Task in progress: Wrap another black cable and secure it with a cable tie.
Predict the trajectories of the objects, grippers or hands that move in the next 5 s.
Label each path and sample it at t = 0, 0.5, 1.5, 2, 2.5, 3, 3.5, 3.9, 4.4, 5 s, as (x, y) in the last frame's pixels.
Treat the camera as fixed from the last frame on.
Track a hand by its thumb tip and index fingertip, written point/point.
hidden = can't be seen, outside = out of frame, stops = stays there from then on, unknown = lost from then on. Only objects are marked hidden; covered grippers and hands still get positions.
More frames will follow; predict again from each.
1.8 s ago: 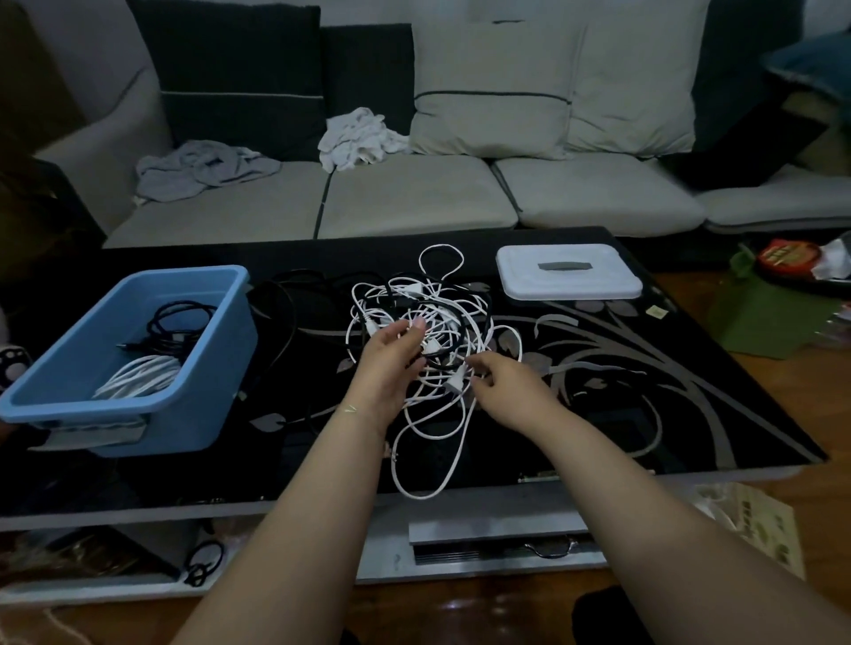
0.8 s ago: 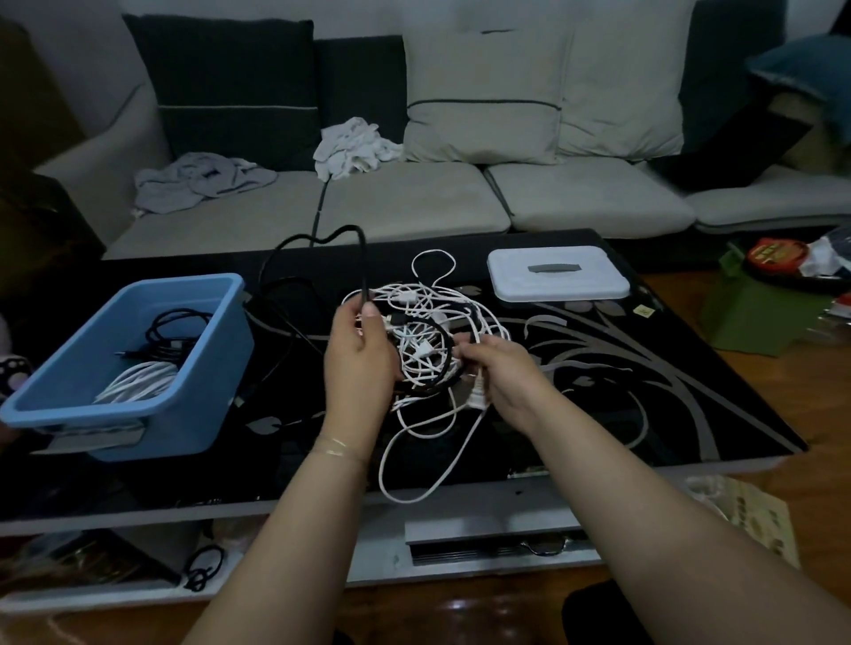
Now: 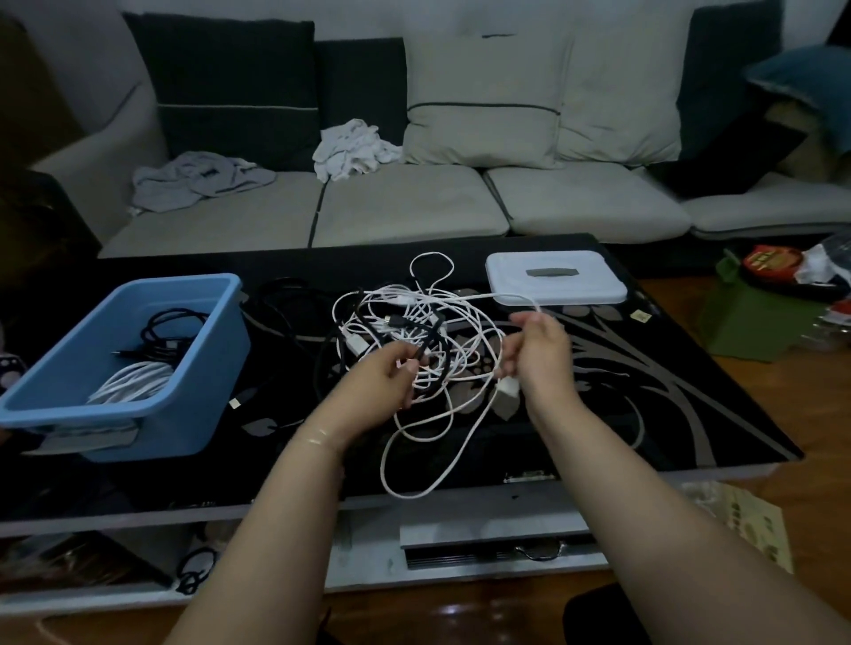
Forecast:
thick black HDMI cable: (406, 354) (430, 375) (333, 400) (496, 391) (448, 338) (438, 385) (462, 309) (460, 412) (443, 477) (427, 318)
left hand: (418, 361)/(428, 362) (432, 376)/(439, 373) (332, 289)/(363, 312) (464, 453)/(458, 446) (402, 412)/(395, 406) (421, 431)/(411, 391) (398, 364)/(386, 382) (417, 400)/(414, 402) (419, 474)/(415, 471) (398, 343)/(386, 310)
right hand: (525, 322)/(503, 325) (496, 324)/(504, 334) (425, 438)/(419, 468) (453, 359)/(444, 374) (482, 341)/(467, 335) (479, 374)/(457, 358) (550, 348)/(520, 330) (495, 384)/(487, 383) (411, 444)/(411, 442) (455, 367)/(462, 342)

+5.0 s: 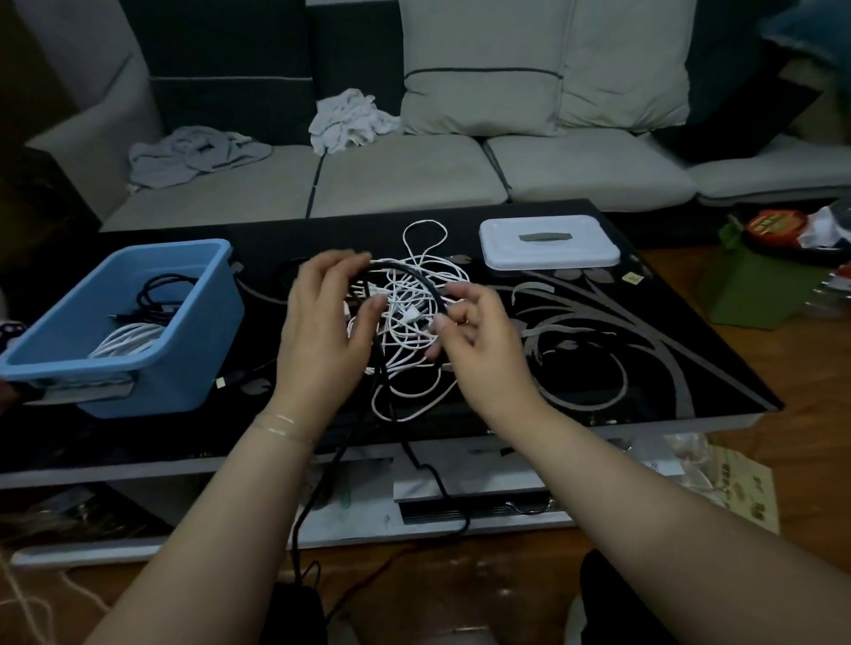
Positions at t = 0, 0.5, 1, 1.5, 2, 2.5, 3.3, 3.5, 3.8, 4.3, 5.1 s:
thick black HDMI cable: (406, 270) (419, 303) (385, 347) (380, 338) (391, 347) (383, 386) (422, 348) (416, 339) (414, 402) (413, 400) (389, 383)
left hand: (377, 294)/(366, 263) (405, 293)/(428, 331) (323, 253)/(354, 242) (277, 242)/(309, 229) (254, 242)/(291, 226) (338, 277)/(356, 258) (415, 315)/(397, 378) (404, 300)/(418, 363) (395, 286)/(435, 346) (411, 292)/(419, 353) (351, 268)/(394, 292)
right hand: (434, 318)/(440, 292) (455, 293)/(455, 279) (437, 316)/(431, 336) (416, 357)/(402, 370) (399, 364)/(377, 379) (403, 413)/(412, 419) (418, 336)/(442, 334) (425, 320)/(424, 334) (439, 306)/(425, 335) (461, 286)/(442, 345) (383, 432)/(370, 378)

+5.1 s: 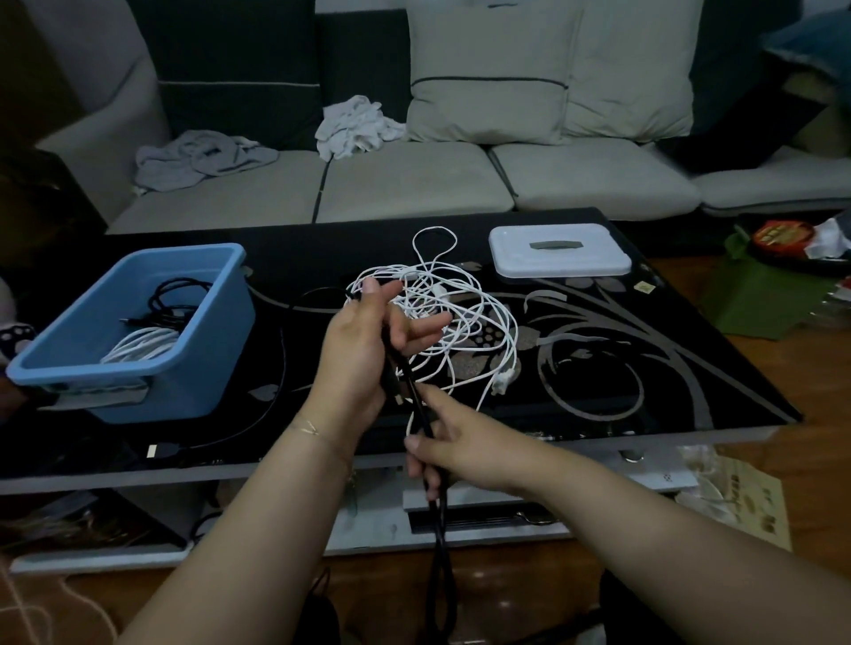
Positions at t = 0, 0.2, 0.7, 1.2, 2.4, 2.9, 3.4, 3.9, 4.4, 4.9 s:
thick black HDMI cable: (410, 392) (425, 414) (430, 423) (403, 404) (416, 399) (388, 407) (387, 437) (412, 429) (442, 475) (426, 505)
left hand: (374, 275)/(416, 300) (413, 296)/(441, 301) (465, 366)/(434, 346) (420, 328)/(389, 343) (411, 350)/(446, 399) (358, 326)/(442, 335) (352, 328)/(398, 328) (426, 373)/(400, 391) (468, 462)/(430, 501) (467, 436)/(475, 505)
right hand: (402, 441)/(388, 386) (414, 468)/(392, 395) (427, 470)/(418, 457) (409, 476)/(409, 430) (440, 352)/(435, 349) (428, 450)/(429, 449) (394, 506)/(406, 498) (417, 483)/(426, 466) (420, 471)/(474, 446) (441, 417)/(445, 400)

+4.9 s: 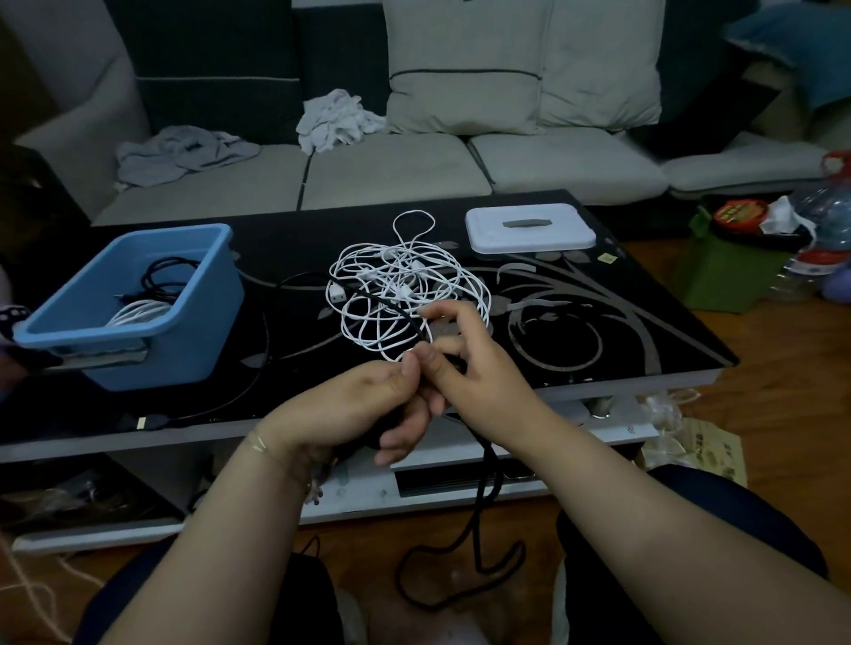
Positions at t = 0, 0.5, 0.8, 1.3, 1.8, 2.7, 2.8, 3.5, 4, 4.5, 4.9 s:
thick black HDMI cable: (399, 415) (436, 385) (428, 383) (443, 392) (386, 362) (371, 342) (382, 348) (403, 400) (407, 377) (382, 353) (319, 343)
left hand: (428, 347)/(441, 416) (419, 312)/(461, 406) (430, 319)/(463, 392) (430, 310)/(476, 385) (360, 290)/(431, 297) (378, 301)/(366, 324) (403, 319)/(373, 354) (432, 422)/(427, 444) (383, 330)/(427, 382) (338, 279)/(435, 309) (250, 284)/(331, 275)
right hand: (410, 343)/(416, 337) (448, 301)/(465, 354) (441, 294)/(448, 360) (450, 306)/(446, 352) (423, 336)/(411, 358) (390, 399)/(389, 383) (395, 397)/(402, 385) (394, 406)/(434, 392) (471, 313)/(466, 315) (454, 329)/(458, 332) (411, 382)/(397, 375)

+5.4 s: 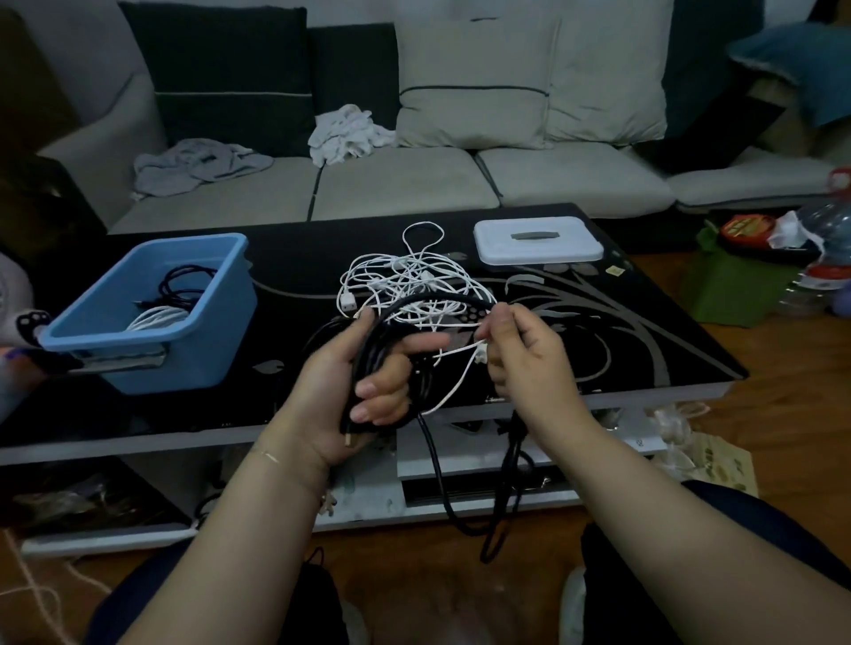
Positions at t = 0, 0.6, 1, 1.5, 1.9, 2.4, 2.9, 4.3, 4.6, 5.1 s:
thick black HDMI cable: (392, 366) (413, 373) (443, 377) (435, 376) (355, 348) (369, 374) (423, 418) (416, 389) (409, 382) (429, 409)
left hand: (373, 306)/(452, 344) (370, 308)/(467, 342) (437, 319)/(472, 364) (412, 313)/(474, 350) (320, 284)/(396, 274) (336, 280)/(374, 301) (471, 457)/(428, 465) (461, 409)/(436, 412) (438, 407)/(438, 406) (461, 378)/(485, 420)
right hand: (494, 304)/(478, 335) (467, 354)/(440, 373) (481, 333)/(456, 347) (486, 320)/(455, 334) (431, 361)/(417, 388) (405, 444)/(382, 413) (423, 433)/(432, 410) (435, 425)/(457, 410) (455, 401)/(460, 412) (460, 357)/(499, 389)

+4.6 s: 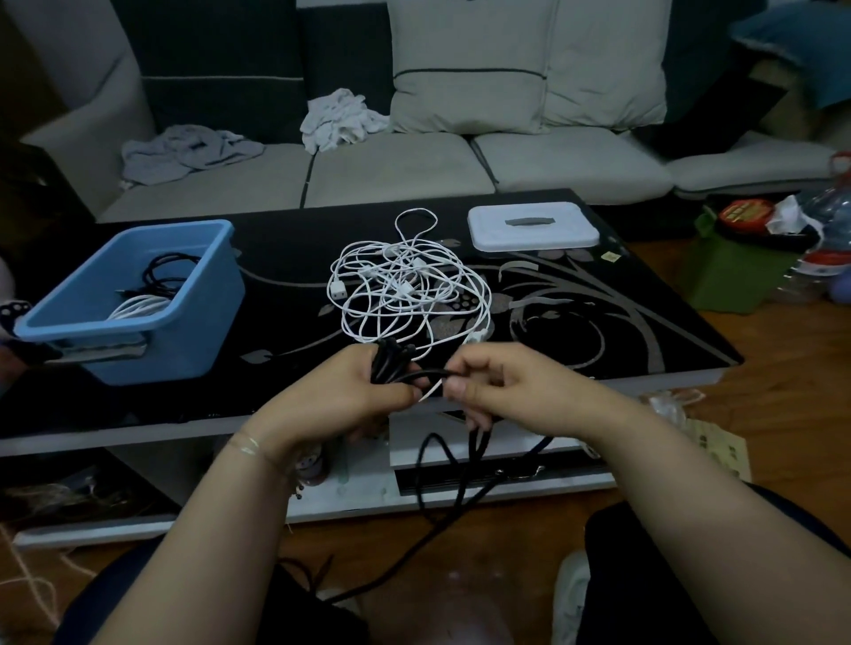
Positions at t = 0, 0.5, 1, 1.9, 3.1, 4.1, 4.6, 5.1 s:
thick black HDMI cable: (395, 370) (414, 397) (379, 341) (377, 333) (428, 385) (393, 369) (429, 376) (430, 378)
left hand: (424, 395)/(425, 394) (447, 365)/(472, 409) (325, 267)/(416, 277) (415, 285)/(408, 284) (455, 417)/(457, 416) (420, 385)/(392, 376) (443, 394)/(417, 404) (447, 413)/(436, 422)
right hand: (442, 389)/(448, 400) (446, 344)/(488, 377) (418, 382)/(423, 355) (435, 470)/(416, 427) (443, 345)/(446, 393) (421, 365)/(425, 373) (487, 344)/(501, 308) (429, 358)/(465, 368)

